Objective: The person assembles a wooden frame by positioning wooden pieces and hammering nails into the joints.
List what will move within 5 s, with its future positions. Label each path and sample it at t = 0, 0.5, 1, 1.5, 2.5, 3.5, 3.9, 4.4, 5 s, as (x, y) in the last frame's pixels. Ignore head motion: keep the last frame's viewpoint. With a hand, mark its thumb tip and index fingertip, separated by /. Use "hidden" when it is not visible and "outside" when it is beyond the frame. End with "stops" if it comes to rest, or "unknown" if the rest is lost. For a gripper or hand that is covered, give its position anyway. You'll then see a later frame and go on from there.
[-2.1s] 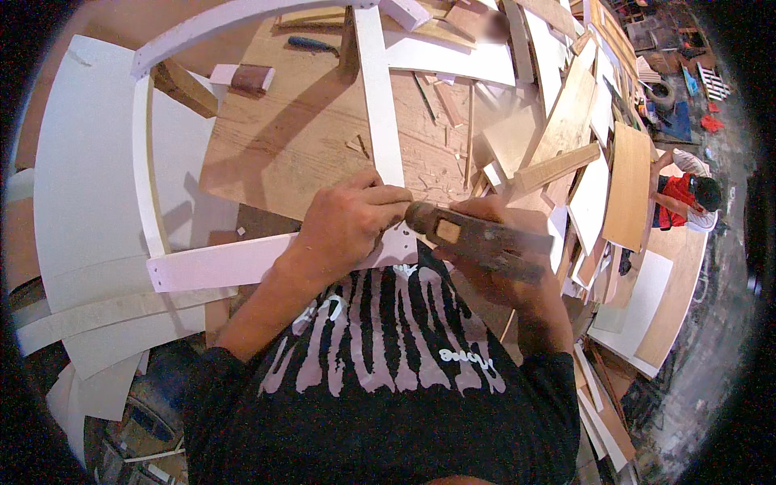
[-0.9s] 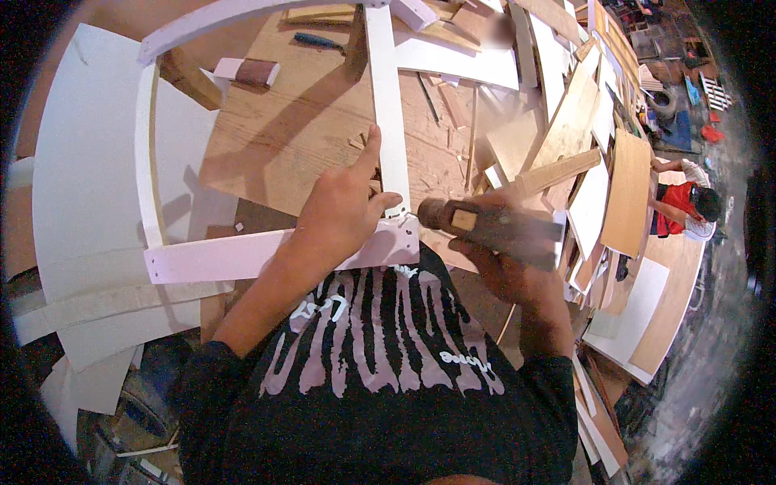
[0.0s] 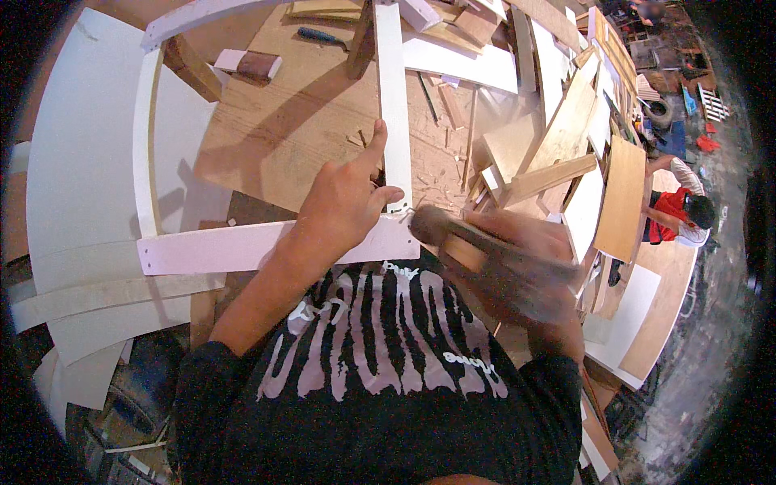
claw hammer with wooden handle: (479, 256) (475, 231) (497, 238) (483, 210) (471, 219) (458, 224) (468, 225) (473, 210) (479, 191)
white wooden frame: (261, 246) (264, 248) (262, 248) (261, 249) (268, 250) (280, 246) (281, 252) (278, 252) (274, 247)
left hand: (396, 197)/(375, 130) (396, 199)/(375, 133) (400, 197)/(379, 129) (401, 195)/(383, 127) (398, 199)/(384, 130) (390, 201)/(385, 128) (384, 200)/(382, 126) (385, 202)/(381, 129) (398, 218)/(386, 208)
right hand: (446, 263)/(465, 222) (450, 249)/(465, 217) (458, 239)/(476, 208) (455, 235)/(451, 207) (447, 251)/(460, 211) (445, 243)/(442, 215) (447, 242)/(466, 214) (459, 221)/(457, 205) (453, 197)/(467, 184)

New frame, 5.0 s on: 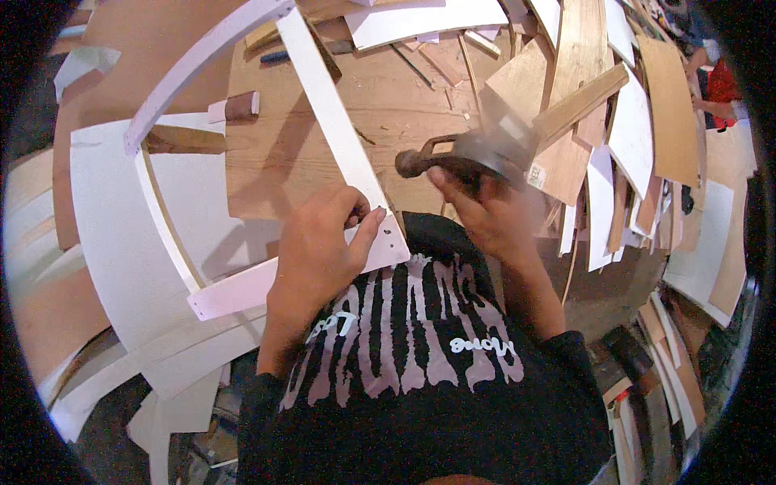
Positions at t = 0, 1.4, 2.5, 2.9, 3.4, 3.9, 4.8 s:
claw hammer with wooden handle: (463, 161) (378, 142) (361, 166) (362, 152) (353, 141) (380, 171) (405, 168)
white wooden frame: (261, 284) (252, 290) (249, 276) (234, 289) (226, 304) (234, 300) (267, 281)
left hand: (377, 220)/(362, 214) (354, 276)/(328, 220) (363, 242)/(335, 194) (357, 135)/(350, 100) (364, 126)/(347, 108) (350, 137)/(339, 120) (250, 302)/(226, 297)
right hand: (432, 179)/(448, 157) (360, 175)/(369, 164) (399, 185)/(402, 173) (353, 178)/(367, 170) (366, 184)/(374, 169) (347, 255)/(309, 197) (353, 170)/(304, 130)

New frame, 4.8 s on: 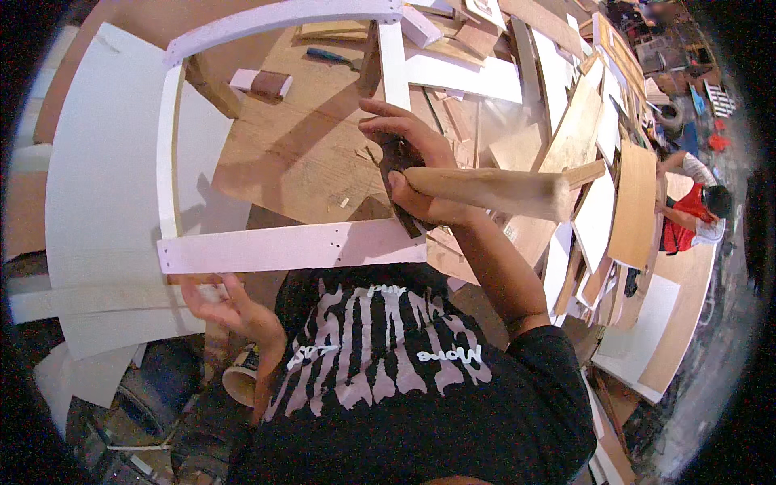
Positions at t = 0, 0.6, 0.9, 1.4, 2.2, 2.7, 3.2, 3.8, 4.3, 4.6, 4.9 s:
claw hammer with wooden handle: (446, 184) (437, 180) (442, 172) (480, 140) (455, 230) (453, 204) (458, 185) (460, 162) (447, 156) (522, 166) (478, 211)
white wooden frame: (285, 247) (289, 246) (289, 248) (284, 253) (287, 244) (289, 242) (287, 239) (287, 228) (283, 228) stops
left hand: (227, 275)/(199, 262) (220, 238)/(251, 227) (216, 239)/(248, 228) (208, 242)/(237, 233) (216, 231)/(247, 221) (217, 229)/(248, 220) (221, 229)/(252, 220) (221, 215)/(248, 209) (227, 208)/(253, 207) stops
right hand: (397, 172)/(372, 120) (386, 199)/(329, 142) (390, 197)/(329, 150) (442, 159)/(375, 113) (395, 238)/(364, 208) (383, 187)/(385, 162) (399, 170)/(392, 136) (403, 167)/(398, 135) (398, 160)/(401, 129) (442, 153)/(454, 108) (436, 161)/(439, 136)

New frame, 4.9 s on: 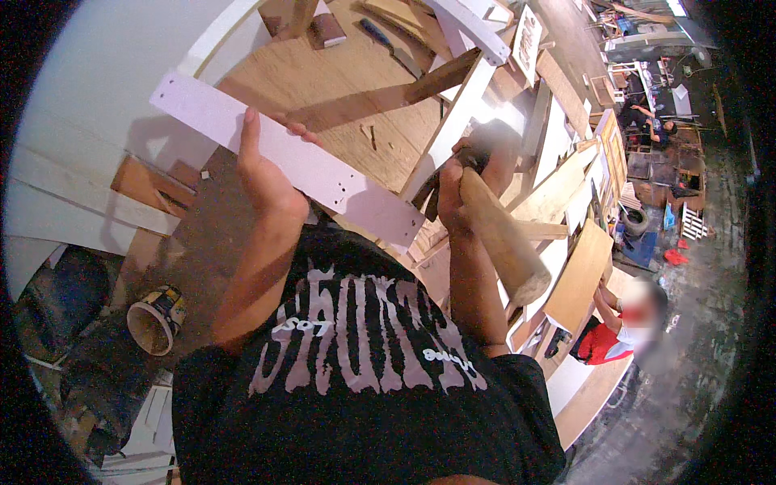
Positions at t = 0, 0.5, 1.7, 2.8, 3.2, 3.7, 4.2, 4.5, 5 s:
claw hammer with wooden handle: (480, 206) (480, 206) (464, 183) (466, 144) (504, 149) (538, 200) (419, 233) (401, 239) (404, 242)
white wooden frame: (289, 154) (284, 158) (301, 156) (301, 154) (307, 157) (332, 182) stops
left hand: (248, 110)/(274, 120) (251, 110)/(279, 119) (256, 97)/(287, 105) (284, 84)/(292, 92) (288, 92)/(298, 103) (253, 124)/(282, 120) (377, 247)/(378, 239) (387, 240)/(392, 220) (392, 233)/(398, 216)
right hand: (464, 151)/(473, 133) (431, 163)/(450, 142) (540, 165)/(522, 161) (531, 90)/(518, 92) (573, 119)/(561, 120) (587, 210)/(578, 208) (450, 242)/(449, 242) (421, 252)/(418, 249) (418, 267)/(410, 273)

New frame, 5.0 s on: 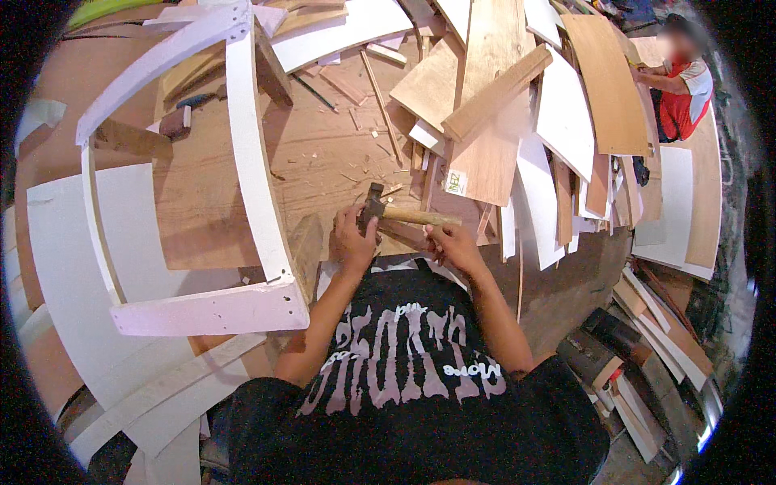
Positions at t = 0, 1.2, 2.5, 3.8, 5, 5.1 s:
claw hammer with wooden handle: (398, 213) (381, 202) stops
white wooden frame: (216, 313) (216, 313) (192, 318) (198, 311) (192, 314) (191, 314)
left hand: (375, 222)/(365, 203) (388, 188)/(387, 174) (242, 290)/(231, 279) (278, 276)/(278, 259) (276, 267)/(278, 253) (277, 268)/(280, 253)
right hand: (427, 228)/(429, 235) (407, 158)/(414, 155) (310, 258)/(301, 248) (317, 266)/(306, 262) (322, 256)/(319, 251) (321, 257)/(318, 253)

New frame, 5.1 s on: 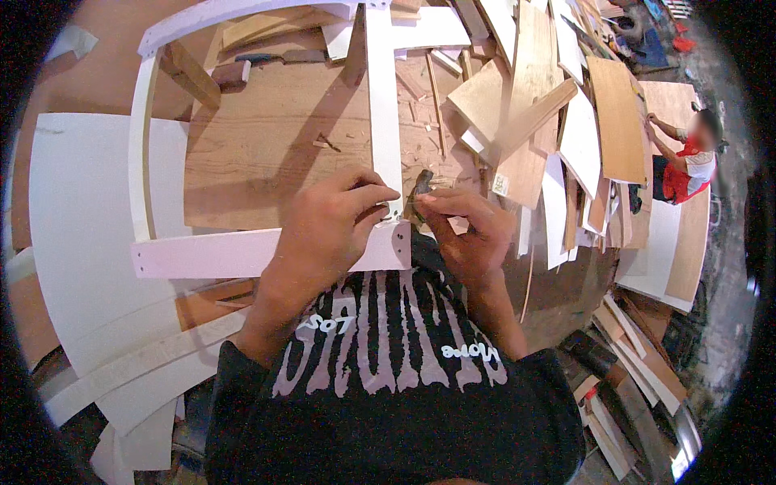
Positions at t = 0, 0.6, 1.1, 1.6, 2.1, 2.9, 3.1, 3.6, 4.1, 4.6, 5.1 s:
claw hammer with wooden handle: (421, 194) (421, 194) (421, 194) (421, 194) (419, 195) (428, 195) (447, 197) (473, 189) (474, 195) (483, 209) (473, 233)
white wooden frame: (261, 252) (215, 263) (209, 270) (226, 267) (220, 257) (232, 261) (234, 259) (235, 259) (245, 256) (253, 252) (262, 258)
small metal nail: (413, 199) (428, 185) (385, 205) (387, 212) (388, 209) (392, 194) (396, 201) (398, 213) stops
left hand: (383, 210)/(390, 196) (361, 212)/(376, 193) (364, 212)/(374, 195) (375, 215)/(383, 200) (376, 209)/(382, 197) (381, 200)/(390, 184) (381, 204)/(392, 191) (378, 218)/(393, 203) (381, 226)/(388, 212) (384, 220)/(390, 204) (386, 222)/(391, 192)
right hand: (425, 206)/(430, 199) (443, 189)/(449, 175) (404, 214)/(403, 199) (404, 222)/(401, 210) (426, 185)/(442, 164) (423, 203)/(433, 178) (437, 207)/(446, 180) (462, 195)/(474, 172) (457, 203)/(470, 180) (448, 227)/(474, 186) (433, 250)/(458, 201)

